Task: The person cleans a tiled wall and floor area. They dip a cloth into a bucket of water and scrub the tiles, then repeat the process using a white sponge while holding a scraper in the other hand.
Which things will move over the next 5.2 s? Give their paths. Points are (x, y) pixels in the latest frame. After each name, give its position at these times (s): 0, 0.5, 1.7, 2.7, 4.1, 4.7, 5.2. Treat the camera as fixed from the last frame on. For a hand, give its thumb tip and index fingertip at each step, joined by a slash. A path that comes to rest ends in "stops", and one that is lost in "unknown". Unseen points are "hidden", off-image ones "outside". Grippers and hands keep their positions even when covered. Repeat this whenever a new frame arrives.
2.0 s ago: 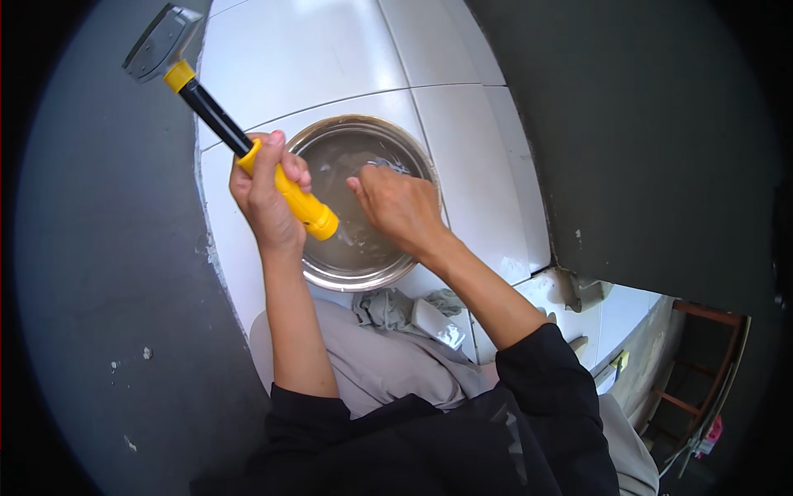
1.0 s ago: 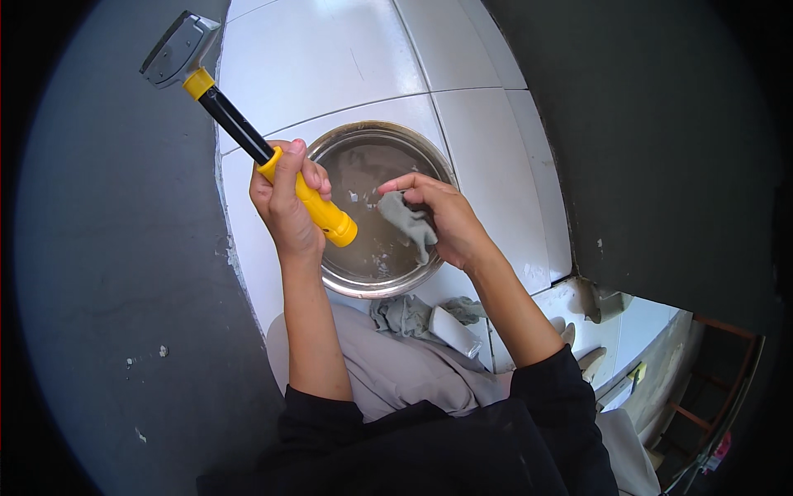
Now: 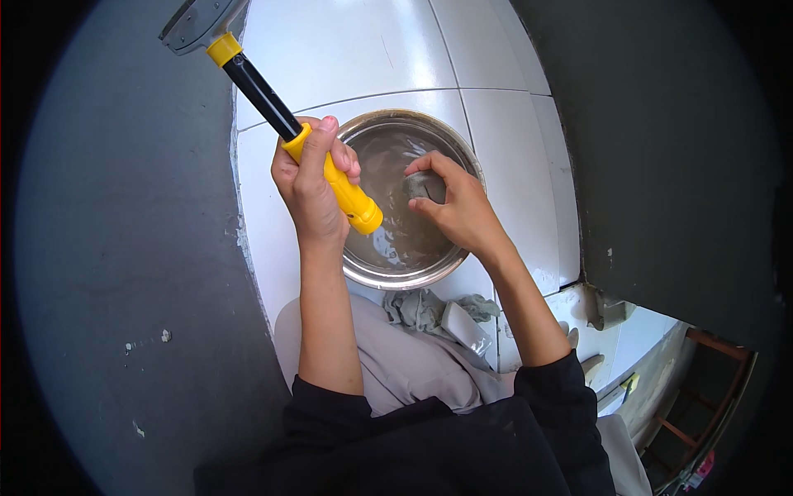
small grey cloth: (424, 187) (428, 181) hidden (435, 197) (575, 140) (541, 94) (556, 150)
right hand: (418, 204)/(408, 175) (422, 199)/(419, 176) (382, 196)/(395, 207) (424, 165)/(409, 166) (567, 143)/(576, 124) (551, 98)/(540, 93) (564, 157)/(555, 150)

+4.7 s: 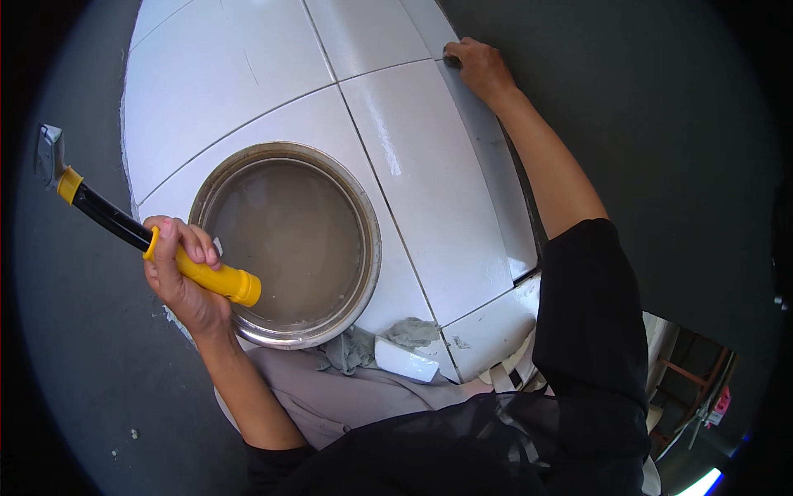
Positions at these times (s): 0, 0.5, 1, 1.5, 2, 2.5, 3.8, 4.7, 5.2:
yellow and black scraper: (133, 233) (131, 231) (136, 228) (141, 226) (143, 221) (105, 255) (117, 243) stops
small grey cloth: (452, 60) (481, 122) (516, 228) (523, 272) (522, 270) (268, 259) (301, 238) (303, 245) (294, 231)
left hand: (164, 224)/(175, 227) (163, 224)/(175, 226) (173, 218)/(180, 227) (187, 220)/(190, 234) (189, 222)/(195, 233) (144, 239)/(154, 252) (154, 238)/(162, 249) (157, 239)/(166, 246) unknown
right hand: (464, 61)/(450, 58) (493, 128)/(480, 121) (525, 241)/(517, 235) (532, 267)/(520, 269) (533, 263)/(519, 246) (279, 282)/(273, 256) (292, 235)/(287, 213) (275, 248)/(267, 230) (296, 237)/(274, 215)

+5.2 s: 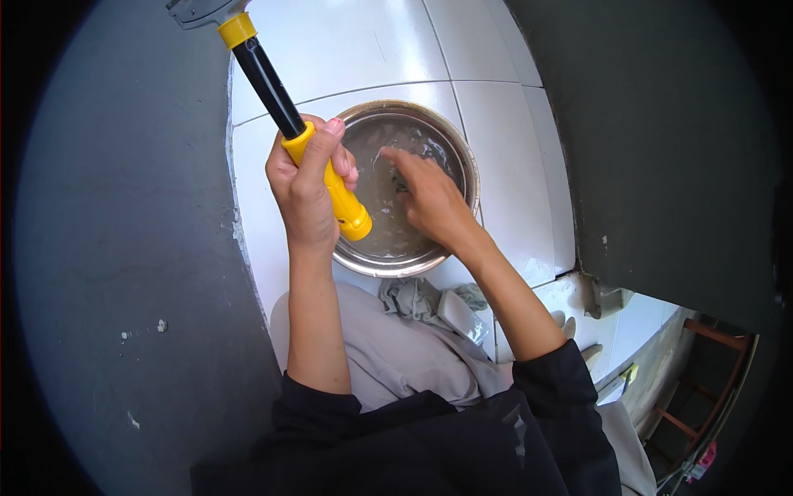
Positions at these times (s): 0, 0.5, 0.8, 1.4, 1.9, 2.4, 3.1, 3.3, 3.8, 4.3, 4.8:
small grey cloth: (401, 182) (423, 166) hidden hidden hidden (410, 182) hidden hidden hidden (565, 116) (520, 93)
right hand: (401, 187)/(388, 165) (409, 175)/(401, 160) (411, 189)/(395, 172) (373, 166)/(393, 177) (379, 154)/(390, 176) (411, 190)/(403, 164) (370, 167)/(394, 184) (370, 171)/(387, 186) (387, 173)/(394, 190) (565, 113)/(553, 101) (532, 98)/(516, 81)

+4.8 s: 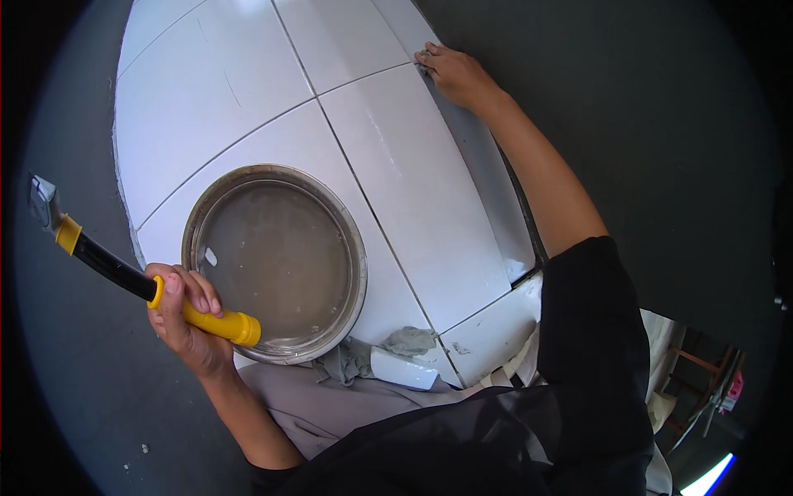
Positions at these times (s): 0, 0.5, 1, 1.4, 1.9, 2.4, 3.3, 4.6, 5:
yellow and black scraper: (133, 280) (136, 283) (135, 280) (136, 280) (138, 281) (136, 278) (134, 279) (103, 298) (109, 292)
small grey cloth: (424, 69) (493, 216) (523, 209) (434, 55) (490, 170) (524, 265) (520, 271) (284, 298) (291, 304)
left hand: (168, 276)/(176, 287) (172, 276)/(182, 291) (174, 276)/(180, 287) (176, 276)/(182, 289) (174, 276)/(185, 288) (180, 274)/(187, 287) (177, 275)/(185, 285) (135, 289)/(146, 297) (141, 284)/(152, 289)
right hand: (440, 70)/(415, 55) (511, 227)/(489, 211) (529, 209)/(507, 193) (450, 51)/(437, 43) (499, 180)/(498, 167) (537, 270)/(525, 261) (533, 267)/(522, 265) (302, 302)/(272, 279) (289, 316)/(286, 303)

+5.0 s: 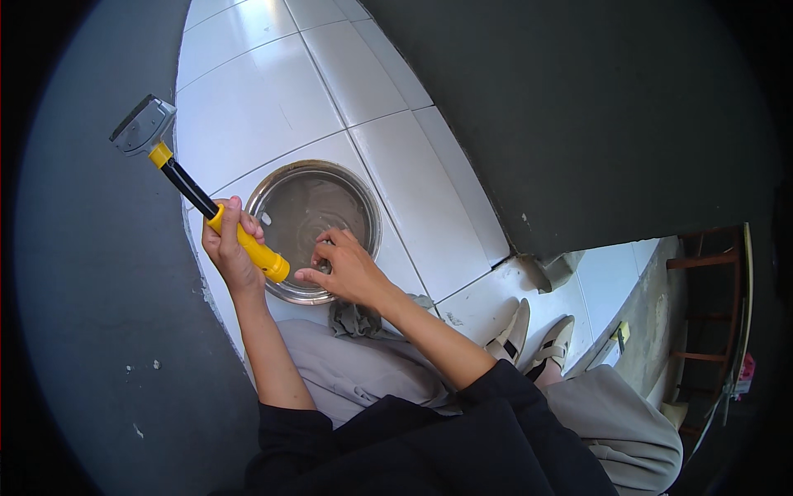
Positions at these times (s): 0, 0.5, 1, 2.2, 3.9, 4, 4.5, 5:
yellow and black scraper: (200, 200) (200, 198) (203, 197) (201, 198) (211, 195) stops
small grey cloth: (322, 263) (323, 254) (325, 246) hidden (440, 162) (433, 138) (419, 145) (467, 246)
left hand: (232, 199)/(235, 209) (234, 198)/(235, 213) (237, 197)/(238, 213) (236, 199)/(238, 212) (244, 195)/(244, 208) stops
right hand: (320, 271)/(318, 262) (333, 279)/(325, 259) (331, 268)/(316, 256) (317, 245)/(324, 239) (434, 147)/(425, 150) (429, 131)/(425, 122) (435, 154)/(417, 146) (486, 260)/(466, 250)

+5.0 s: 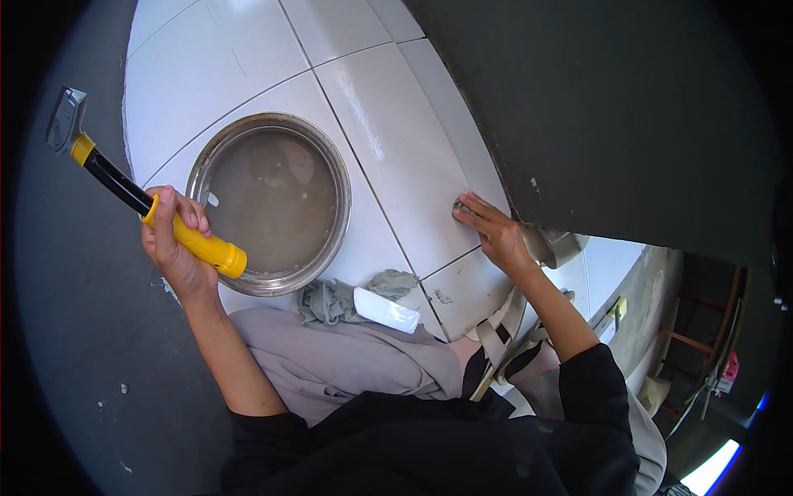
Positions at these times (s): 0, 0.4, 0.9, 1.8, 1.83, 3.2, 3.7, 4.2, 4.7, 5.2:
small grey cloth: (460, 207) (480, 248) (414, 93) (446, 248) (448, 251) (394, 217) (440, 283) (358, 253) (255, 196) hidden
right hand: (482, 224)/(458, 212) (498, 263)/(477, 253) (420, 95)/(408, 78) (468, 258)/(447, 253) (470, 263)/(450, 257) (428, 234)/(397, 227) (462, 293)/(441, 286) (379, 230)/(346, 212) (281, 215)/(260, 190) (292, 202)/(281, 188)

